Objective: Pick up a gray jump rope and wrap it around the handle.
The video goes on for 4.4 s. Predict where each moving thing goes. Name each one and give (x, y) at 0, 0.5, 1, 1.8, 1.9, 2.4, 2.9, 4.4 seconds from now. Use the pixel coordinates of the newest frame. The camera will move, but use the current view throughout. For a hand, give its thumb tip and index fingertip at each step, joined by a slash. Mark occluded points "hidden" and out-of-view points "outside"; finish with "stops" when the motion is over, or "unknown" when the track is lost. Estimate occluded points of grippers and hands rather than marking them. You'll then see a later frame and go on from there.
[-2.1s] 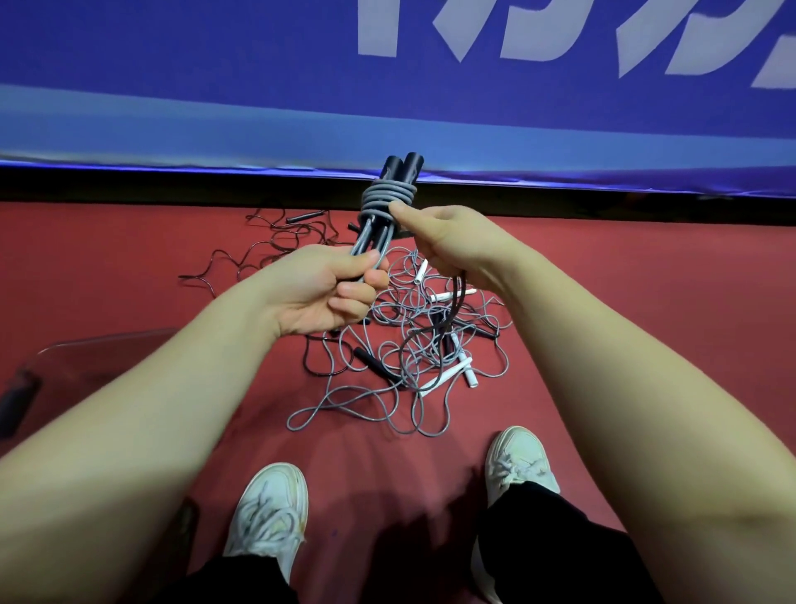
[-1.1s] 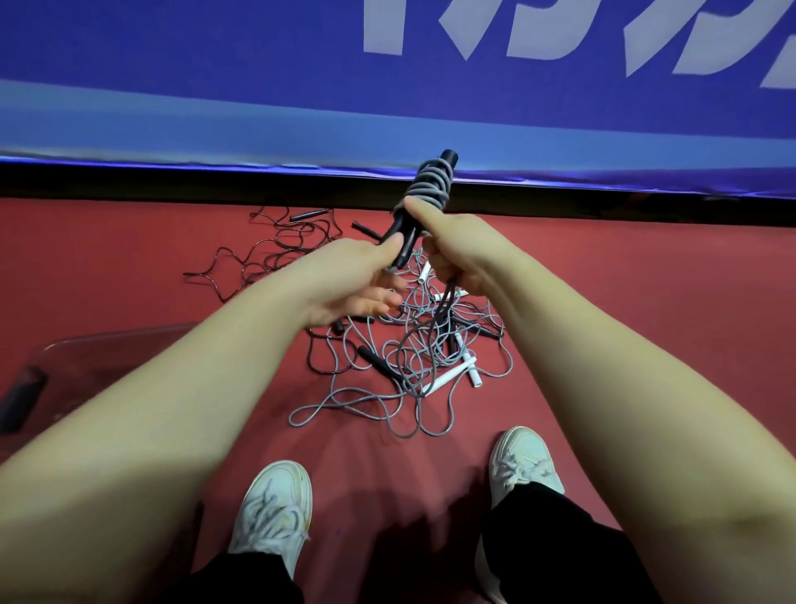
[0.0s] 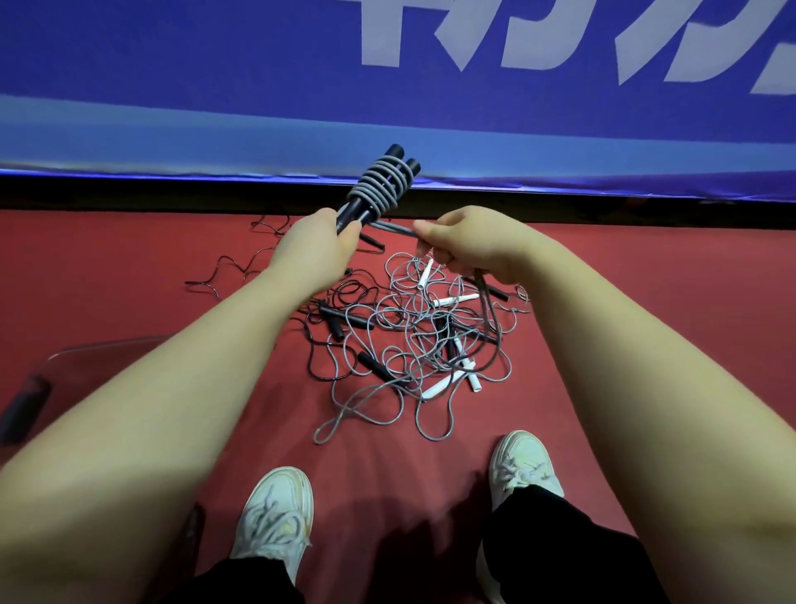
gray jump rope with black handles: (377, 193) (416, 214) (423, 207) (423, 188) (422, 184) (405, 199) (435, 198) (415, 217)
left hand: (353, 219)/(338, 239) (362, 233)/(361, 226) (352, 267)/(359, 247) (393, 205)/(420, 250) (401, 211)/(422, 246) (372, 227)/(356, 240) (434, 265)/(411, 268) (394, 250)/(391, 271)
right hand: (410, 224)/(418, 259) (402, 204)/(399, 247) (409, 194)/(424, 233) (408, 188)/(409, 206) (406, 185)/(408, 208) (401, 197)/(406, 243) (408, 199)/(419, 236) (399, 251)/(420, 271)

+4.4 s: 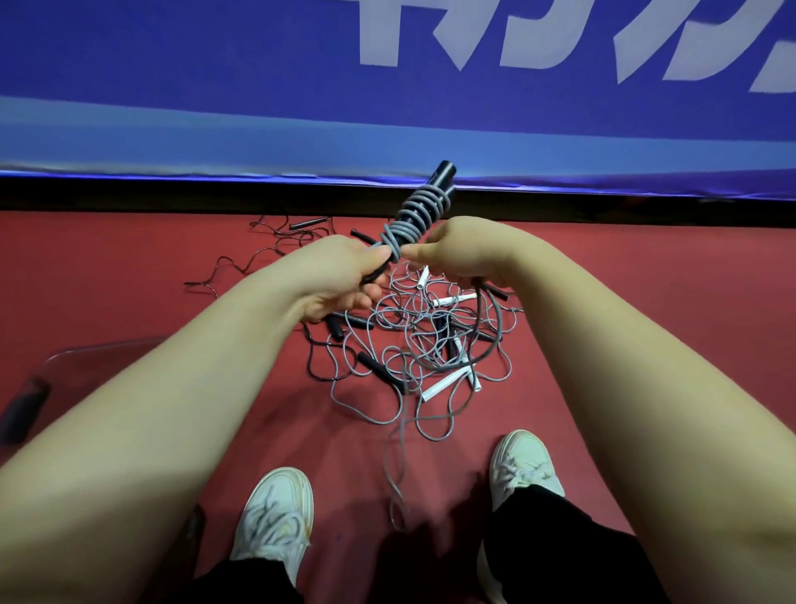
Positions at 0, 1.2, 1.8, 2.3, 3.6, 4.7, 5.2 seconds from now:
gray jump rope with black handles: (414, 217) (360, 202) (343, 166) (394, 345) (373, 269) (356, 235) (384, 256)
left hand: (393, 250)/(390, 271) (349, 245)/(346, 235) (335, 232)/(356, 203) (334, 358)/(359, 353) (338, 327)/(365, 297) (354, 285)/(353, 260) (393, 285)/(386, 273)
right hand: (398, 251)/(419, 271) (388, 207)/(398, 212) (415, 262)/(426, 289) (404, 286)/(417, 298) (423, 291)/(429, 304) (407, 254)/(420, 281) (426, 267)/(436, 297)

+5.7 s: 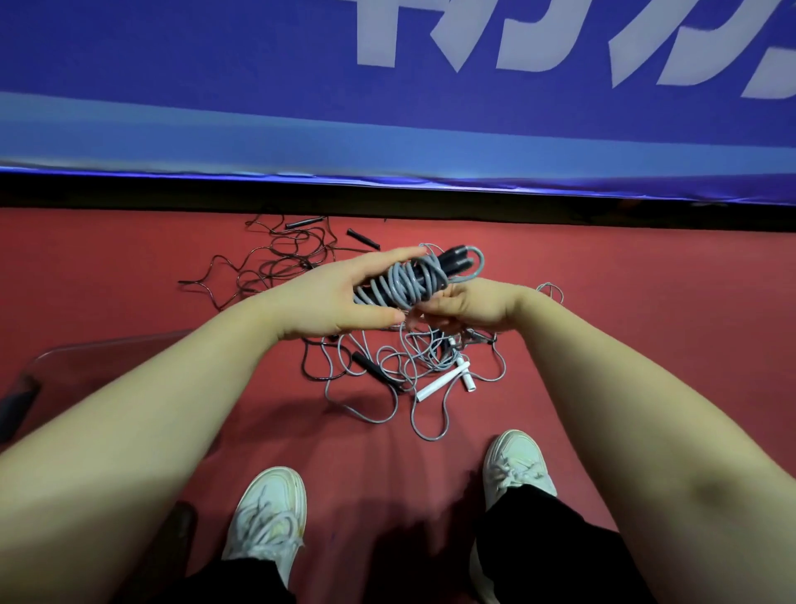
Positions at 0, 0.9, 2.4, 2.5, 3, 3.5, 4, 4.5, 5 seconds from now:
gray jump rope with black handles: (404, 281) (360, 251) (378, 305) (384, 320) (359, 254) (338, 218) (344, 215) (362, 238) (367, 234)
left hand: (407, 319)/(431, 243) (373, 278)/(369, 236) (369, 330)/(401, 282) (371, 341)/(407, 301) (373, 272)/(362, 216) (356, 246)/(338, 160) (360, 239)/(343, 173) (368, 272)/(366, 184) (381, 258)/(373, 187)
right hand: (412, 307)/(411, 328) (389, 240)/(391, 267) (415, 299)/(421, 305) (413, 302)/(428, 301) (401, 232)/(392, 231) (381, 217)/(373, 204) (382, 201)/(385, 209) (388, 220)/(396, 219) (399, 202)/(409, 175)

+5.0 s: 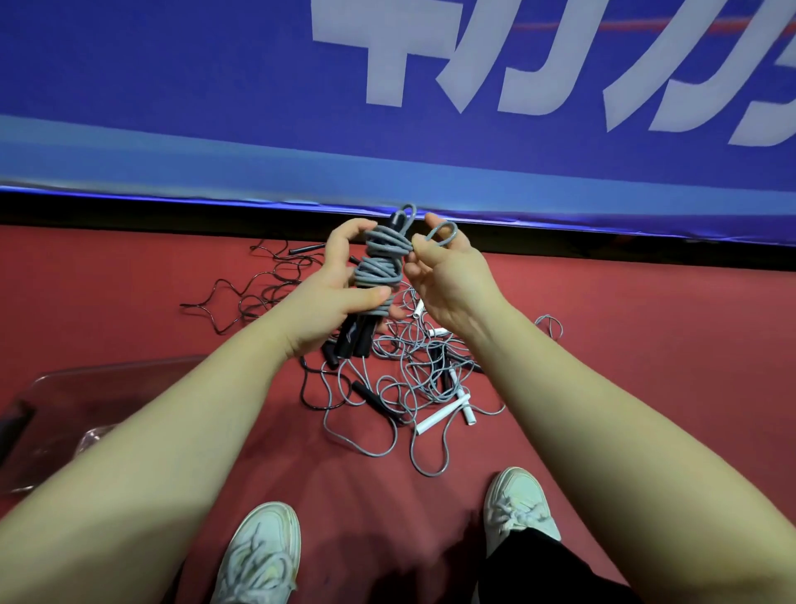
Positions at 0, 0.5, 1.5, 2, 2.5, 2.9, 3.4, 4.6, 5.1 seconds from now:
gray jump rope with black handles: (377, 271) (383, 285) (371, 257) (377, 262) (372, 295) (395, 302) (397, 287) (403, 291) (433, 262)
left hand: (390, 296)/(385, 228) (386, 305)/(390, 250) (377, 278)/(378, 205) (379, 284)/(394, 208) (373, 313)/(404, 247) (388, 320)/(419, 256) (393, 291)/(419, 236) (393, 313)/(381, 277) (438, 277)/(418, 239)
right hand: (409, 242)/(419, 216) (427, 237)/(410, 242) (403, 246)/(395, 242) (416, 219)/(409, 181) (415, 260)/(406, 227) (420, 268)/(438, 253) (424, 224)/(441, 230) (442, 247)/(434, 275) (412, 242)/(412, 235)

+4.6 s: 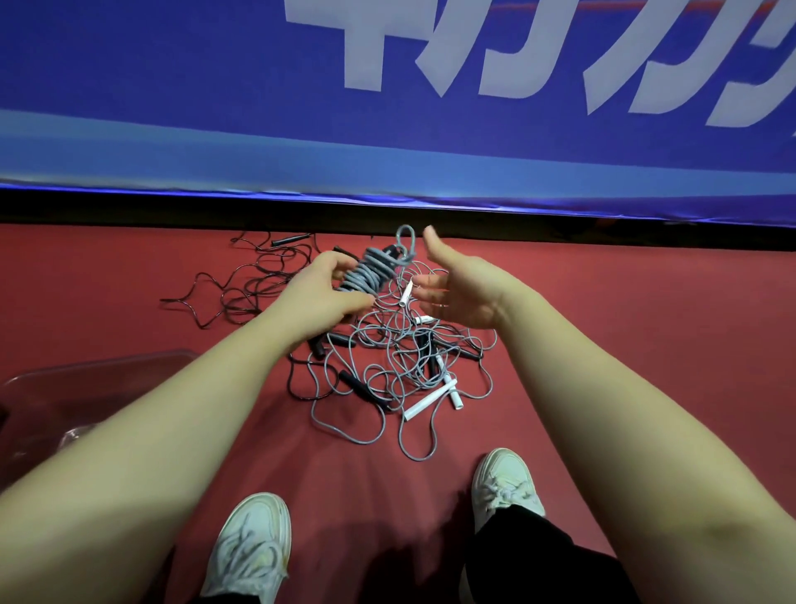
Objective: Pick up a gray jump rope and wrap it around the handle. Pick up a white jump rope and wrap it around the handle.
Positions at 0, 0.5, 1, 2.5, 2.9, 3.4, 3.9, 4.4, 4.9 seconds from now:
gray jump rope with black handles: (371, 271) (394, 234) (523, 263) (514, 435) stops
jump rope with white handles: (429, 399) (429, 399) (429, 399) (429, 399) (429, 399) (443, 404) (451, 420) (453, 441) (430, 335)
left hand: (374, 299)/(361, 264) (415, 261)/(395, 223) (489, 280)/(500, 243) (446, 373)/(440, 353) (417, 386)/(417, 386) (421, 413)/(418, 407) (426, 407)/(422, 401) (414, 402)/(412, 404) (428, 345)/(419, 311)
right hand: (420, 231)/(414, 261) (389, 226)/(388, 219) (472, 217)/(472, 224) (497, 415)/(510, 400) (461, 387)/(465, 383) (464, 390)/(465, 388) (467, 393)/(469, 379) (453, 427)/(459, 419) (429, 341)/(430, 321)

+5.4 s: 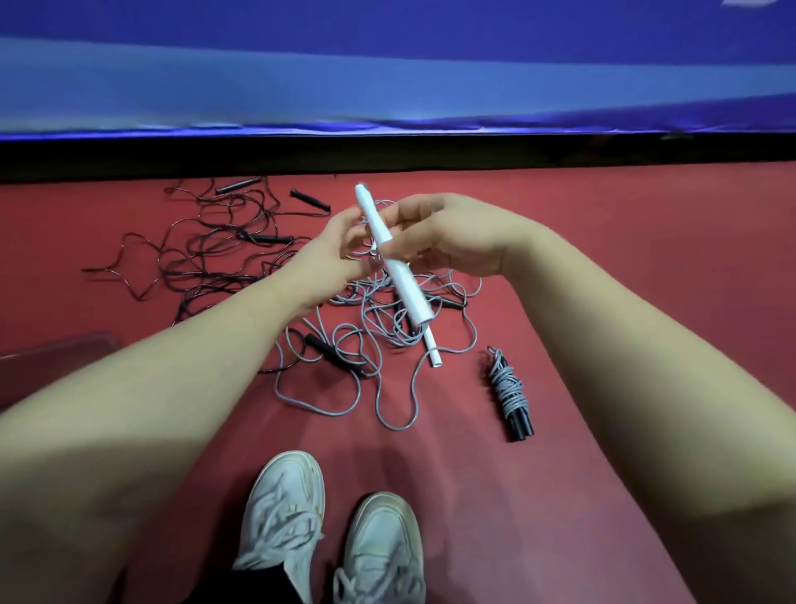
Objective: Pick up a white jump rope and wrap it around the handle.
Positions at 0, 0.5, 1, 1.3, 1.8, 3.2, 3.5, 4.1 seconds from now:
jump rope with white handles: (394, 257) (450, 243) (424, 196) (361, 88) (411, 280) (284, 309) (288, 270) (303, 282)
left hand: (379, 269)/(375, 216) (355, 246)/(360, 265) (298, 191)/(295, 207) (377, 225)/(384, 184) (326, 230)/(316, 239) unknown
right hand: (386, 251)/(366, 236) (445, 261)/(430, 239) (402, 204)/(411, 229) (322, 105)/(330, 132) (378, 248)/(390, 269) (211, 136)/(216, 144) (332, 219)/(324, 160) (383, 181)/(373, 204)

